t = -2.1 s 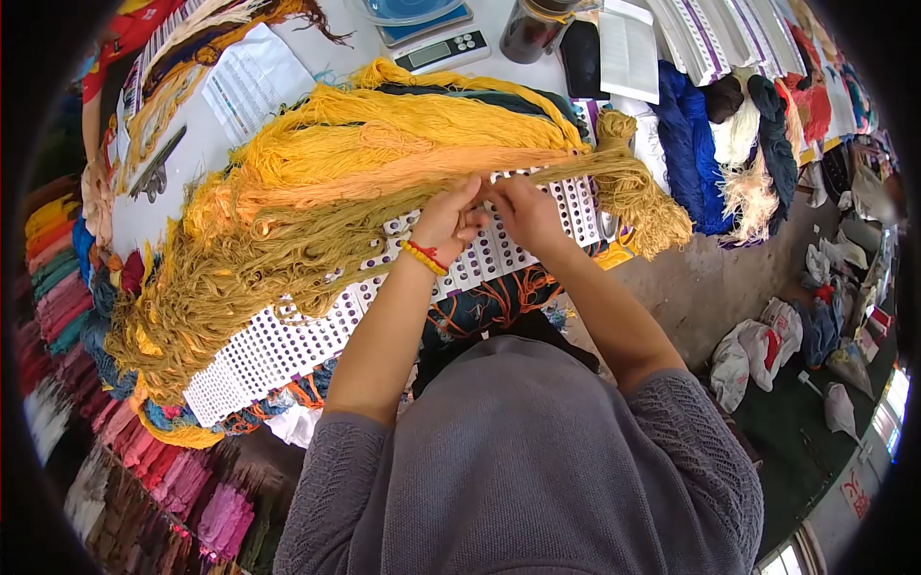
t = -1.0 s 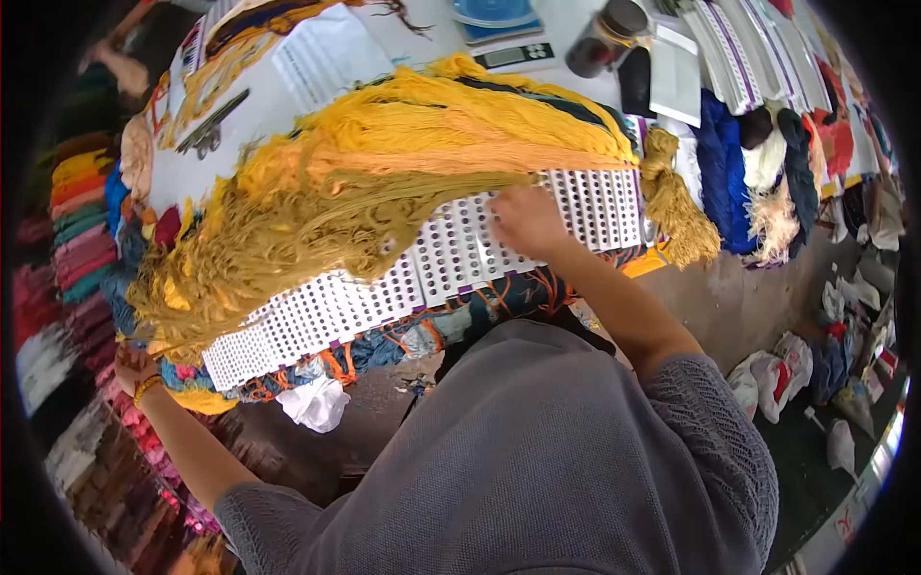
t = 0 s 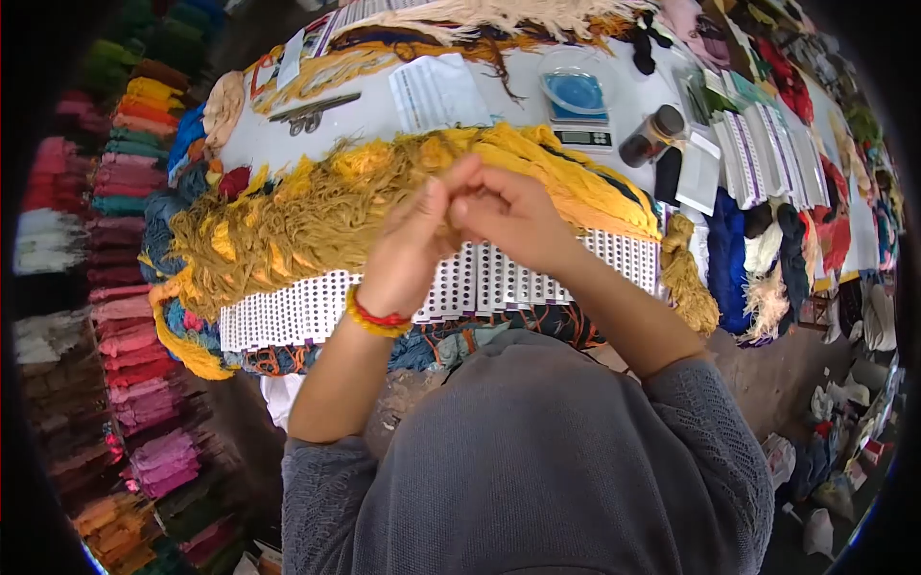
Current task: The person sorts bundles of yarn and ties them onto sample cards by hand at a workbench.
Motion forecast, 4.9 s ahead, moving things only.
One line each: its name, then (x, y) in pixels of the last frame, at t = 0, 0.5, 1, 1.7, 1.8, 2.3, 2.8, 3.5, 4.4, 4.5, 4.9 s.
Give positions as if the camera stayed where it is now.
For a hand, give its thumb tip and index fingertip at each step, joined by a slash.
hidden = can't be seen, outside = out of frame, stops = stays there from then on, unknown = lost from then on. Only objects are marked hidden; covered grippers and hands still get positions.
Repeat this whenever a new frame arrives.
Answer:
thin bunch of olive yarn strands: (449, 227) (590, 266) (599, 292) (607, 278) (609, 278) (601, 256) (608, 257) (617, 246) (614, 252) stops
left hand: (431, 179)/(471, 164) (591, 229)/(609, 234) (596, 245)/(613, 252) (599, 231)/(617, 233) (594, 224)/(620, 229) (591, 230)/(613, 240) (600, 242)/(609, 245) (585, 229)/(609, 234) (588, 230)/(613, 232) (589, 230)/(613, 232) (599, 236)/(620, 240)
right hand: (457, 203)/(450, 201) (608, 252)/(599, 247) (625, 265)/(615, 268) (650, 263)/(634, 264) (660, 261)/(641, 257) (613, 260)/(609, 261) (618, 257)/(612, 261) (614, 251)/(604, 251) (607, 257)/(595, 251) (609, 254)/(598, 249) (607, 256)/(597, 258)

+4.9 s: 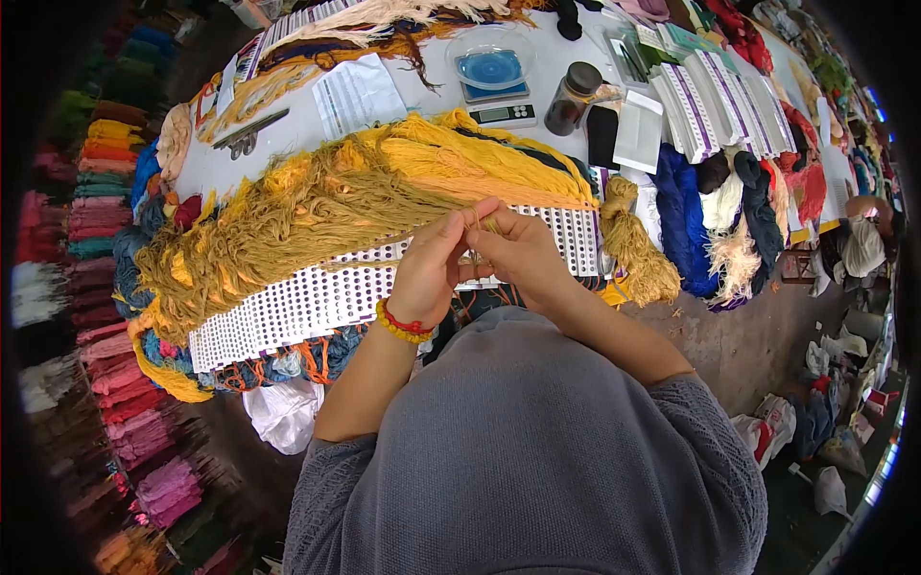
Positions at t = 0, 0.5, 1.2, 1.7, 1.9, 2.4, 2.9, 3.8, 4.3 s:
thin bunch of olive yarn strands: (482, 230) (493, 231) (516, 257) (689, 244) (754, 257) (689, 230) (702, 207) (570, 104) hidden
thick olive yarn skein: (635, 247) (635, 247) (635, 247) (635, 247) (635, 247) (632, 233) (640, 163) (474, 215) (445, 273)
left hand: (453, 210)/(490, 210) (464, 213)/(501, 209) (506, 257)/(511, 222) (468, 234)/(470, 226) (447, 238)/(451, 237) (487, 253)/(491, 253) (628, 201)/(631, 144) (423, 196)/(418, 159) (384, 245)/(392, 218)
right hand: (471, 230)/(464, 234) (484, 234)/(478, 239) (516, 269)/(516, 279) (821, 273)/(819, 277) (869, 307)/(867, 304) (631, 214)/(640, 216) (660, 201)/(679, 205) (525, 149)/(526, 122) (474, 164)/(461, 161)

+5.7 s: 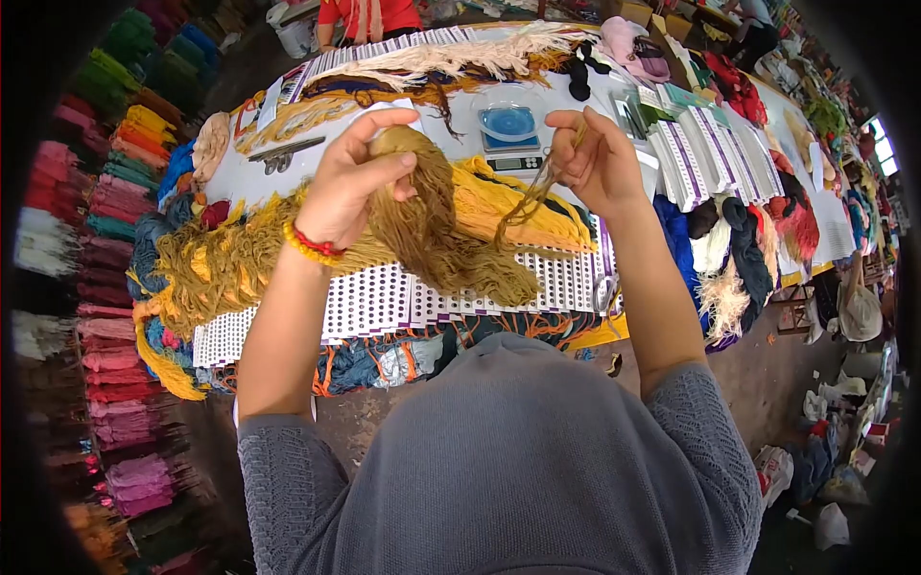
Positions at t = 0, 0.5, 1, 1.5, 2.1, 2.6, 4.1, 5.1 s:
thin bunch of olive yarn strands: (535, 194) (517, 184) (551, 190) (541, 183) (615, 200) (535, 213) hidden (611, 195)
thick olive yarn skein: (429, 230) (457, 249) (463, 264) (464, 268) (474, 261) (476, 260) (483, 251) (367, 145)
left hand: (412, 160)/(417, 123) (457, 200)/(464, 175) (450, 227)/(452, 206) (526, 253)/(522, 246) (488, 210)/(487, 210) (495, 218)/(489, 219) (456, 229)/(486, 222) unknown
right hand: (588, 113)/(550, 122) (572, 107)/(511, 124) (614, 104)/(566, 118) (645, 152)/(572, 159) (705, 153)/(687, 162) (519, 207)/(519, 214) (488, 234)/(476, 228) (671, 126)/(651, 121)

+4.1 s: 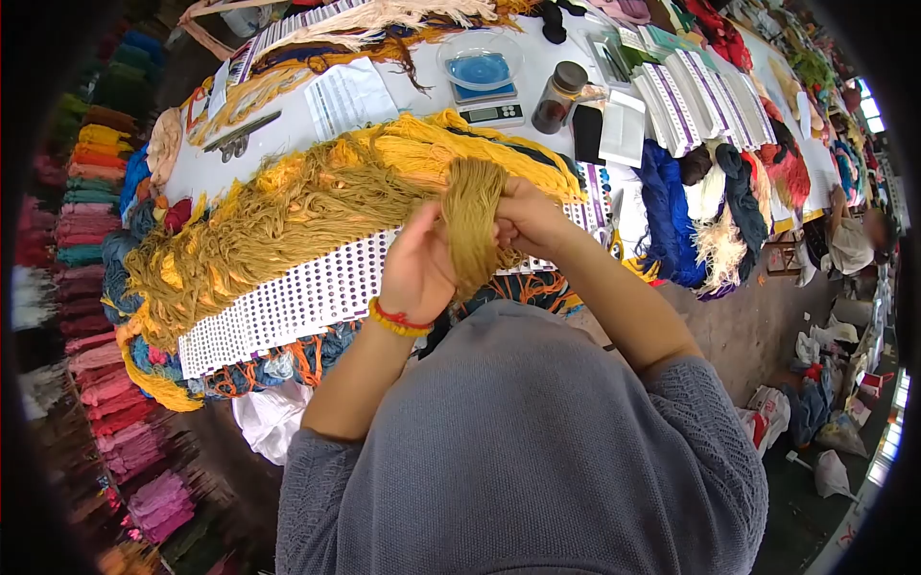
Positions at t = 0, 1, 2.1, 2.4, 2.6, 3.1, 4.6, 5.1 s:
thin bunch of olive yarn strands: hidden (620, 150) (535, 191) (518, 187) (537, 182) (519, 205) (512, 208) (504, 215)
thick olive yarn skein: (472, 223) (314, 123) (443, 210) (431, 205) (428, 209) (428, 216) (422, 213) (446, 228)
right hand: (476, 203)/(461, 197) (694, 79)/(673, 72) (501, 205)/(493, 207) (513, 184)/(488, 195) (542, 170)/(498, 176) (479, 218)/(475, 223) (481, 228)/(479, 229) (480, 248)/(481, 251)

